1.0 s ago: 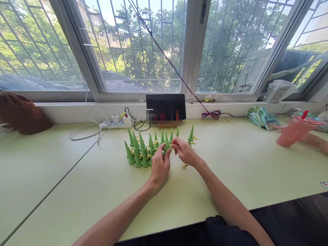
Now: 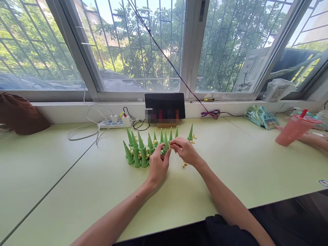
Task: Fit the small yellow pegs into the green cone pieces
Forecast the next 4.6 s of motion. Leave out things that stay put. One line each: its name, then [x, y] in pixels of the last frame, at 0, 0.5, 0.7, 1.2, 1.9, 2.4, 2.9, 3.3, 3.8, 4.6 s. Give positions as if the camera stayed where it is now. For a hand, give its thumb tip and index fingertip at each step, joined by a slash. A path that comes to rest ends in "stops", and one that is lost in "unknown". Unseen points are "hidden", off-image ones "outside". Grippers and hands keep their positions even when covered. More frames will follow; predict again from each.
right hand: [172, 145]/[171, 148] [172, 144]/[171, 146] [173, 144]/[172, 148] [172, 142]/[173, 149] [172, 144]/[173, 147] [173, 142]/[177, 148] [173, 142]/[179, 150] [173, 141]/[180, 149] [173, 141]/[177, 150] [173, 141]/[182, 150]

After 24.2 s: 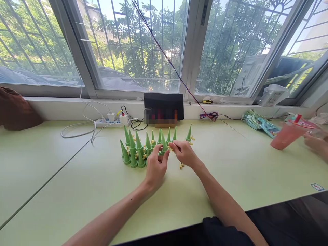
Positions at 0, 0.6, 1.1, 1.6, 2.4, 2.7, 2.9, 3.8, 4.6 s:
right hand: [170, 144]/[180, 151] [170, 144]/[179, 151] [170, 144]/[180, 151] [170, 144]/[180, 151] [170, 143]/[180, 151] [170, 143]/[180, 151] [170, 145]/[175, 151] [172, 144]/[176, 151] [171, 143]/[174, 149]

